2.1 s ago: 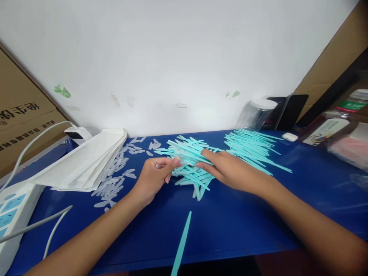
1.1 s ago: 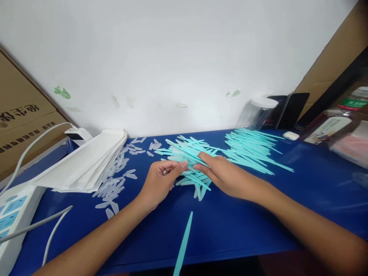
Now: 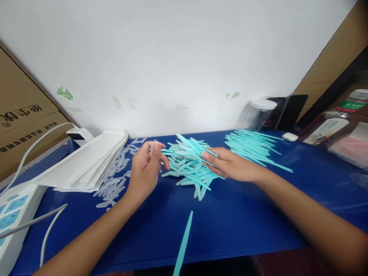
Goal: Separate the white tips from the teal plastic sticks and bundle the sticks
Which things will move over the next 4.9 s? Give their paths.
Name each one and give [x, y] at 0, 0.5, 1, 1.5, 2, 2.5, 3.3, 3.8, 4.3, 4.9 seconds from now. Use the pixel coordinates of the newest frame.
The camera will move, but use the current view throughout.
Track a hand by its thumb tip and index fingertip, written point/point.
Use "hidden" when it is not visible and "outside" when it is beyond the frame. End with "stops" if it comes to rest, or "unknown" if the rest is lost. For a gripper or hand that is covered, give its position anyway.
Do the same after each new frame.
bunch of teal plastic sticks: [193, 153] [190, 156] [190, 157] [192, 157] [192, 158] [193, 161] [191, 171] [190, 167] [191, 164] [190, 164]
left hand: [162, 142]/[165, 151] [163, 143]/[169, 147] [170, 146]/[167, 145] [167, 143]/[166, 142] [173, 150]/[174, 146] [177, 156]/[180, 153] [172, 153]/[175, 154] [156, 154]/[153, 147] [171, 149]/[164, 154] [172, 157]/[169, 162]
right hand: [201, 157]/[214, 167] [200, 162]/[207, 175] [200, 165]/[210, 177] [199, 167]/[216, 175] [200, 167]/[215, 175] [200, 170]/[214, 178] [199, 178]/[213, 186] [200, 174]/[216, 179] [200, 169]/[215, 178] [199, 170]/[213, 175]

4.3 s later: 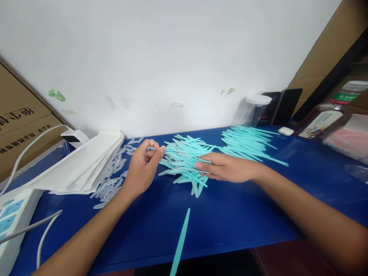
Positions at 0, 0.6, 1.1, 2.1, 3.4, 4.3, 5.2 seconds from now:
teal plastic stick: [181, 242] [181, 242] [181, 242] [181, 242] [181, 242] [177, 258] hidden
bunch of teal plastic sticks: [185, 162] [185, 162] [186, 155] [197, 159] [197, 159] [197, 159] hidden
small bunch of teal plastic sticks: hidden hidden hidden [201, 143] [209, 133] [176, 230] [208, 154]
left hand: [166, 148]/[160, 154] [168, 156]/[165, 161] [158, 157]/[157, 155] [162, 158]/[160, 157] [160, 155]/[160, 154] [162, 151]/[154, 165] [139, 145]/[175, 155]
right hand: [195, 167]/[211, 175] [194, 168]/[209, 173] [195, 157]/[208, 166] [202, 143]/[213, 151] [206, 137]/[212, 146] [183, 254]/[193, 239] [192, 171]/[199, 173]

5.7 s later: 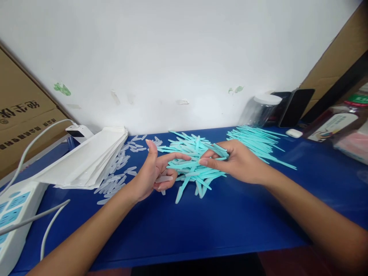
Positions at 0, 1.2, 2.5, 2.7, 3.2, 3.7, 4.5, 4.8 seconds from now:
small bunch of teal plastic sticks: [219, 151] [218, 148] [216, 152] [216, 152] [213, 154] [213, 156] [215, 150] [222, 138]
left hand: [150, 140]/[189, 162] [150, 143]/[192, 162] [168, 173]/[193, 154] [168, 169]/[194, 157] [156, 146]/[193, 162] [165, 148]/[196, 170] [168, 145]/[193, 168] [173, 158]/[179, 160]
right hand: [201, 166]/[201, 166] [200, 163]/[220, 167] [199, 163]/[222, 166] [200, 163]/[209, 168] [199, 170]/[202, 173] [195, 174]/[197, 176] [195, 165]/[200, 170] [204, 147]/[208, 155]

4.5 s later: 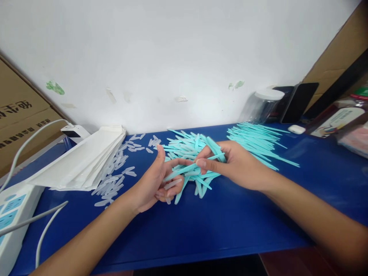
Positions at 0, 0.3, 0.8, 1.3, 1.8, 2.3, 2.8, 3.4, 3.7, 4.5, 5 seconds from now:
small bunch of teal plastic sticks: [215, 150] [222, 136] [219, 135] [203, 150] [198, 159] [197, 159] [197, 159] [194, 163] [189, 176] [201, 149] [187, 177]
left hand: [166, 145]/[193, 167] [171, 158]/[177, 160] [172, 147]/[172, 148] [174, 146]/[174, 149] [180, 153]/[177, 158] [184, 158]/[180, 160] [192, 167]/[188, 170] [156, 140]/[171, 154] [164, 150]/[172, 154] [167, 169]/[167, 158] [176, 169]/[174, 155]
right hand: [194, 165]/[199, 170] [203, 146]/[207, 154] [205, 138]/[204, 142] [200, 155]/[211, 165] [198, 164]/[217, 177] [202, 160]/[211, 181] [200, 158]/[207, 178] [196, 166]/[205, 181] [194, 176]/[202, 192] [201, 150]/[204, 155] [181, 185]/[180, 176]

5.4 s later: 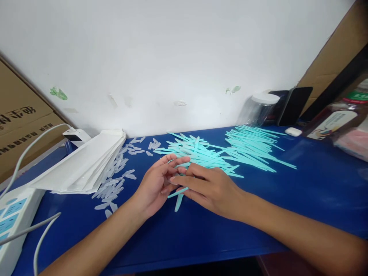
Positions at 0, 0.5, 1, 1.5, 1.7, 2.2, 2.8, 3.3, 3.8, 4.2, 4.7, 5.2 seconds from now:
small bunch of teal plastic sticks: [181, 191] [208, 152] [204, 159] [196, 155] [190, 156] [191, 157] [185, 163] hidden hidden hidden hidden hidden
left hand: [179, 171]/[176, 159] [179, 166]/[182, 167] [200, 174]/[199, 179] [176, 153]/[175, 159] [176, 151]/[177, 157] [178, 153]/[176, 162] [188, 166]/[182, 177] [189, 204]/[171, 191] [176, 173]/[173, 166] [174, 163]/[173, 172] [145, 144]/[132, 143] [139, 142]/[137, 147]
right hand: [183, 186]/[174, 182] [193, 156]/[199, 166] [189, 163]/[205, 175] [197, 157]/[206, 171] [196, 161]/[201, 173] [198, 162]/[200, 172] [192, 165]/[187, 164] [200, 169]/[198, 157] [203, 176]/[210, 172] [189, 176]/[194, 176] [243, 156]/[245, 139] [246, 158]/[247, 143]

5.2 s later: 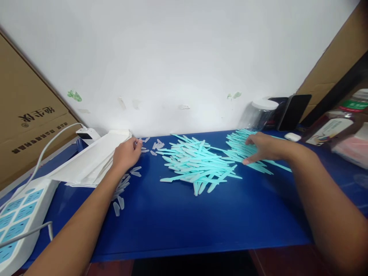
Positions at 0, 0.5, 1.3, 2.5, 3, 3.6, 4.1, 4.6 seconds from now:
handful of translucent white tips: hidden [128, 161] [136, 159] [151, 140] [154, 147] stops
left hand: [145, 142]/[143, 147] [142, 182]/[136, 151] [151, 163]/[142, 147] [157, 135]/[148, 146] [162, 146]/[151, 157] stops
right hand: [245, 161]/[247, 147] [241, 158]/[244, 147] [235, 156]/[238, 146] [240, 157]/[252, 154] [238, 157]/[247, 153] [245, 150]/[256, 151] [261, 164]/[270, 164] [246, 165]/[250, 158]

